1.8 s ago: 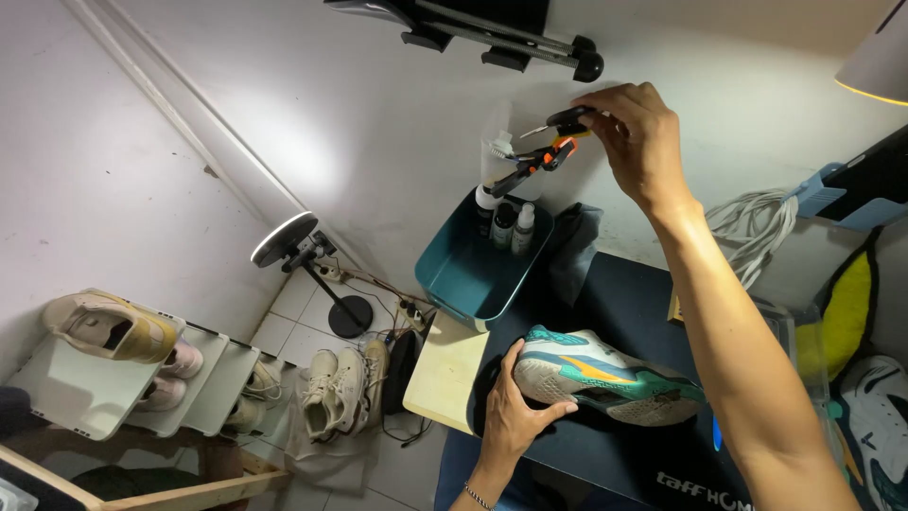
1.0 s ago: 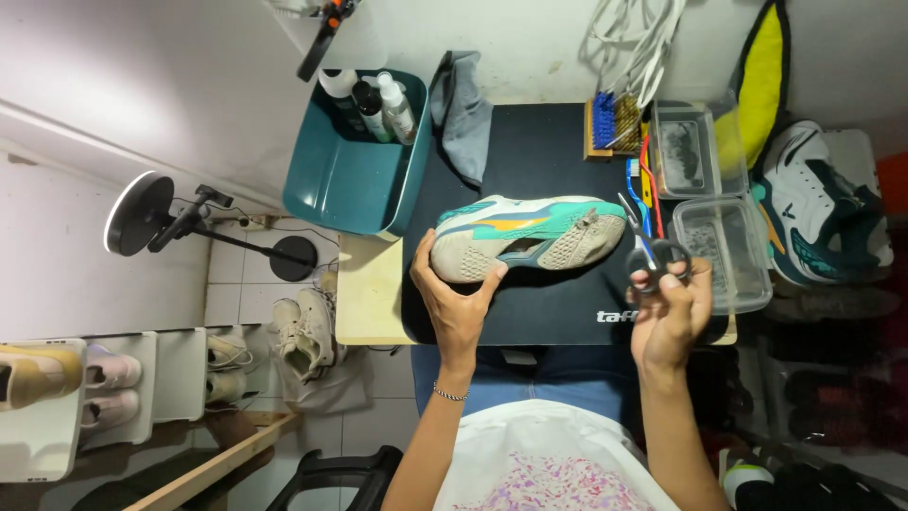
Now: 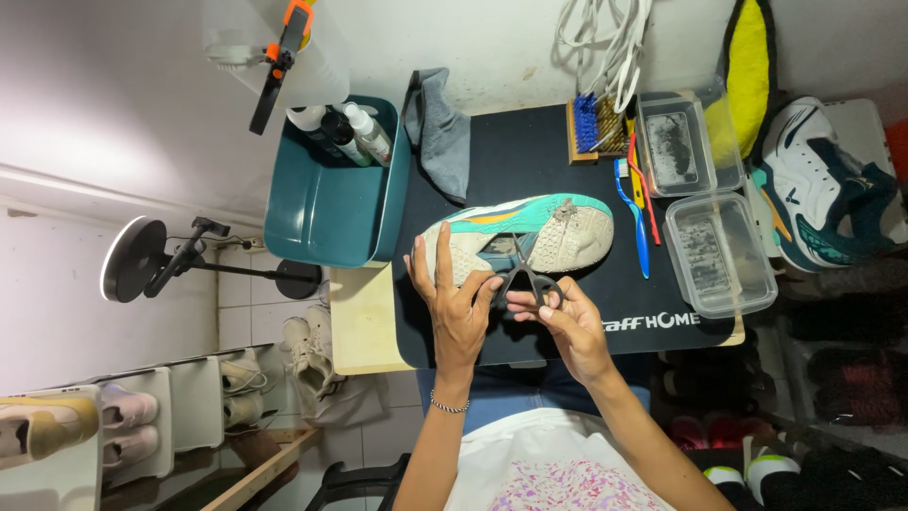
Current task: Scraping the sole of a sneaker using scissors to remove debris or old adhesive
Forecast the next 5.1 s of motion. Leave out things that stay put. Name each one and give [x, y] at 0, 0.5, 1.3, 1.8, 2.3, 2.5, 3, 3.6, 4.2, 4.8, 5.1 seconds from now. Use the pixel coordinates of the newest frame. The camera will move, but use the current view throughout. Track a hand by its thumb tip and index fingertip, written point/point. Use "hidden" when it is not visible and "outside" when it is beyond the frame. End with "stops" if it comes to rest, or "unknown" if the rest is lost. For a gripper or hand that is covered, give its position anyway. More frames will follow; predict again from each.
white and teal sneaker: [516, 236] [515, 238] [514, 239] [518, 243] [524, 254] [522, 251] [521, 270] [511, 277] [527, 306] [516, 320] [518, 324]
black-handled scissors: [522, 273] [526, 273] [537, 279] [605, 278] [604, 274] [602, 274] [598, 290] [594, 293] [649, 325] [579, 317] [582, 326]
left hand: [503, 280]/[492, 276] [503, 284]/[492, 280] [517, 289]/[502, 279] [496, 261]/[481, 240] [516, 274]/[498, 221] [516, 275]/[493, 233] [511, 277]/[488, 246] [503, 283]/[485, 261] [497, 319]/[492, 305] [517, 345]/[489, 322] [530, 349]/[497, 284]
right hand: [541, 310]/[551, 305] [534, 284]/[546, 272] [544, 279]/[549, 273] [600, 267]/[611, 264] [604, 266]/[606, 259] [601, 265]/[602, 259] [592, 282]/[592, 278] [593, 289]/[593, 288] [653, 323]/[657, 317] [568, 312]/[576, 318] [572, 317]/[585, 324]

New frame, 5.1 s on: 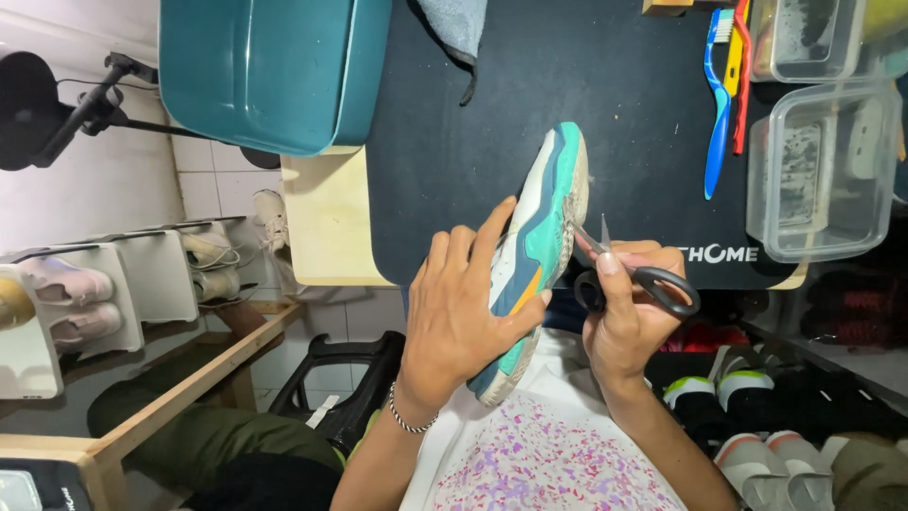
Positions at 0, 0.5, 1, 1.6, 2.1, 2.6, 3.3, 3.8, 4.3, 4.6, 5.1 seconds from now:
white and teal sneaker: [532, 258] [542, 257] [547, 257] [550, 261] stops
black-handled scissors: [619, 270] [615, 279] [600, 272] [630, 259] [598, 279] [596, 279] [632, 215] [617, 284] [609, 289] [607, 286] [631, 275]
left hand: [543, 292]/[509, 200] [554, 297]/[523, 199] [560, 296]/[525, 206] [568, 293]/[525, 205] [574, 296]/[528, 208] [563, 300]/[533, 223] [565, 297]/[532, 267] [580, 303]/[535, 222] [576, 301]/[534, 219] stops
right hand: [607, 256]/[622, 267] [603, 259]/[616, 273] [587, 258]/[603, 267] [610, 238]/[623, 252] [585, 264]/[599, 273] [581, 254]/[594, 266] [604, 214]/[619, 215] [606, 273]/[619, 283] [597, 275]/[610, 290] [594, 277]/[605, 282] [611, 255]/[626, 264]

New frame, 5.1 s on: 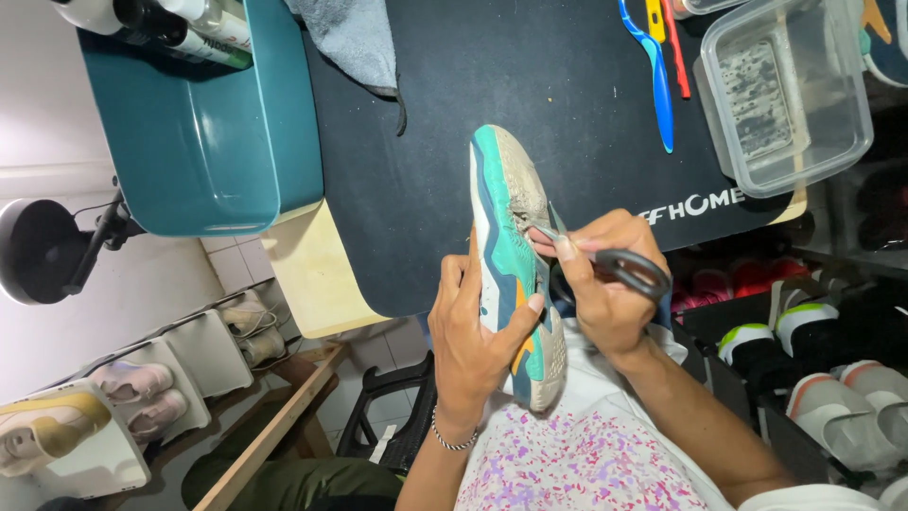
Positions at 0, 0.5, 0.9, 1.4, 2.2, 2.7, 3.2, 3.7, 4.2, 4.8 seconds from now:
white and teal sneaker: [512, 265] [522, 261] [517, 260] [520, 257] [527, 258] [537, 270] [534, 279] [532, 270] [508, 285] [500, 296]
black-handled scissors: [590, 257] [572, 263] [592, 233] [589, 263] [617, 282] [621, 298] [602, 278] [671, 313] [614, 169] [594, 145]
grey lump of debris: hidden hidden hidden hidden [538, 251] [541, 265] [531, 253] [527, 280] [481, 274] [479, 274]
left hand: [538, 295]/[481, 224] [553, 298]/[493, 227] [552, 295]/[487, 227] [555, 297]/[489, 226] [557, 337]/[490, 263] [555, 342]/[500, 261] [537, 329]/[524, 288] [537, 357]/[501, 286] [487, 360]/[485, 315] [471, 366]/[482, 311]
right hand: [564, 242]/[583, 247] [554, 250]/[568, 253] [572, 212]/[593, 221] [567, 245]/[583, 253] [607, 273]/[638, 275] [608, 292]/[635, 290] [589, 272]/[610, 270] [648, 315]/[678, 308] [634, 157]/[612, 155] [579, 299]/[608, 251]

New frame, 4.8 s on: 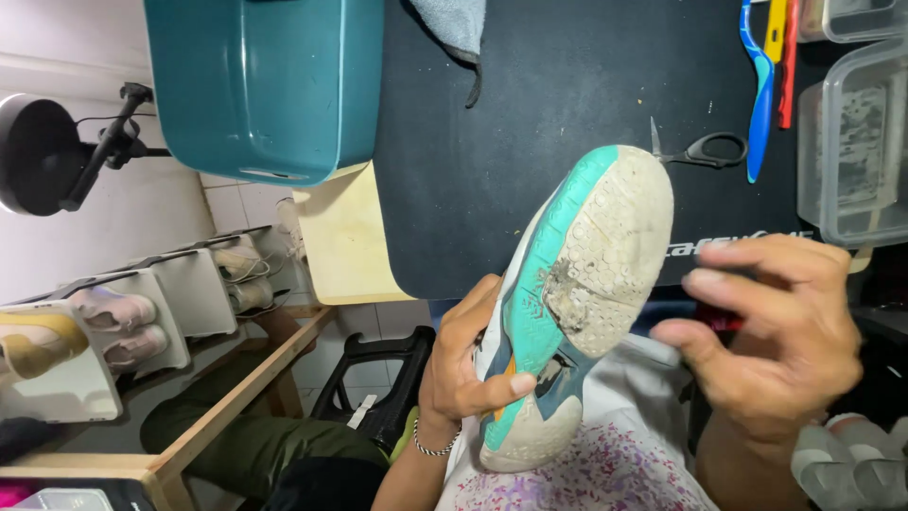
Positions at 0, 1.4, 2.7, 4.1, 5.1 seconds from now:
white and teal sneaker: [567, 305] [573, 341] [563, 346] [475, 265] [470, 248]
black-handled scissors: [684, 156] [684, 156] [684, 156] [684, 156] [657, 214]
grey lump of debris: [558, 281] [728, 195] [544, 161] stops
left hand: [530, 376]/[537, 316] [529, 388]/[548, 345] [573, 403]/[554, 291] [464, 319]/[456, 261] [466, 221]/[435, 131]
right hand: [659, 326]/[700, 282] [762, 195]/[754, 199] [603, 308]/[611, 298] [602, 157]/[596, 137] [646, 237]/[662, 171]

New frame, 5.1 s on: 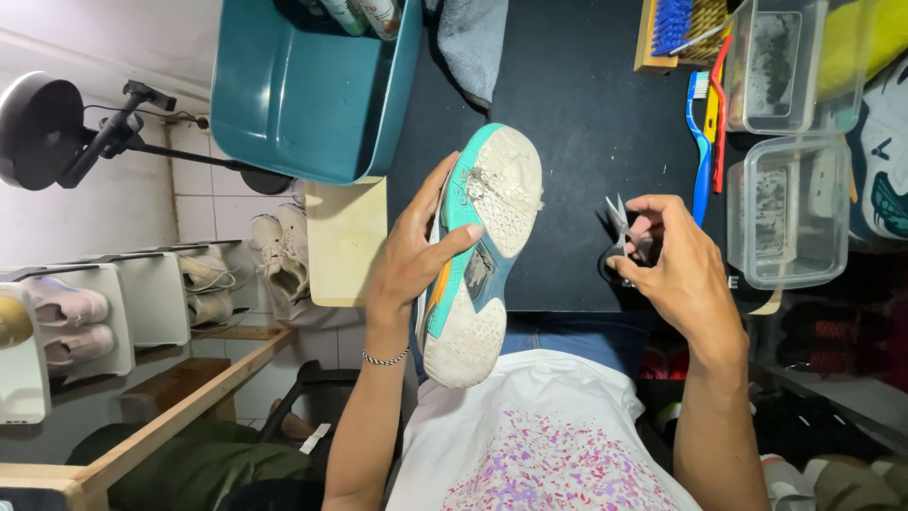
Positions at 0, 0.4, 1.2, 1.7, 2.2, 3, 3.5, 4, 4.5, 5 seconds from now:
white and teal sneaker: [478, 253] [518, 274] [548, 288] [557, 283] [557, 281] [566, 280] [566, 281] [560, 285] [565, 283] [553, 294]
black-handled scissors: [629, 241] [648, 268] [616, 274] [626, 268] [617, 256] [624, 256] [620, 249] [622, 251] [622, 251] [665, 222]
left hand: [481, 226]/[457, 154] [507, 277]/[505, 190] [556, 268]/[553, 201] [559, 262]/[556, 203] [558, 267]/[556, 205] [570, 270]/[559, 207] [571, 268]/[558, 207] [561, 267]/[553, 207] [570, 269]/[557, 208] [544, 290]/[534, 228]
right hand: [616, 264]/[631, 211] [631, 281]/[648, 263] [605, 284]/[618, 273] [606, 282]/[612, 270] [600, 275]/[605, 266] [604, 272]/[610, 265] [601, 266]/[605, 256] [601, 269]/[607, 259] [599, 267]/[605, 257] [652, 223]/[663, 217]

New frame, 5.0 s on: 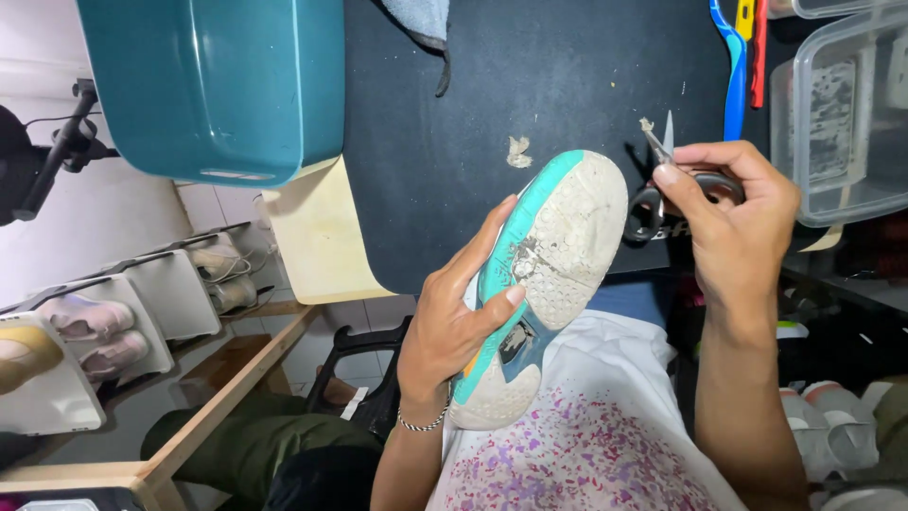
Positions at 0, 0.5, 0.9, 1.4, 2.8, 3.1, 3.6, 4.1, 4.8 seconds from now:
white and teal sneaker: [536, 287] [518, 280] [519, 283] [507, 301] [511, 292] stops
black-handled scissors: [672, 177] [619, 236] [593, 248] [580, 213] [582, 251] [580, 255] [582, 254] [580, 256] [572, 254]
left hand: [522, 287]/[508, 205] [513, 275]/[492, 197] [525, 260]/[489, 182] [529, 246]/[552, 191] [526, 257]/[498, 179] [531, 262]/[496, 185] [526, 264]/[503, 183] [519, 265]/[495, 186] [515, 261]/[494, 185]
right hand: [663, 167]/[677, 158] [611, 233]/[626, 220] [587, 242]/[595, 230] [575, 208]/[587, 189] [576, 248]/[589, 229] [573, 254]/[584, 231] [576, 258]/[584, 238] [571, 261]/[582, 241] [561, 250]/[569, 241]

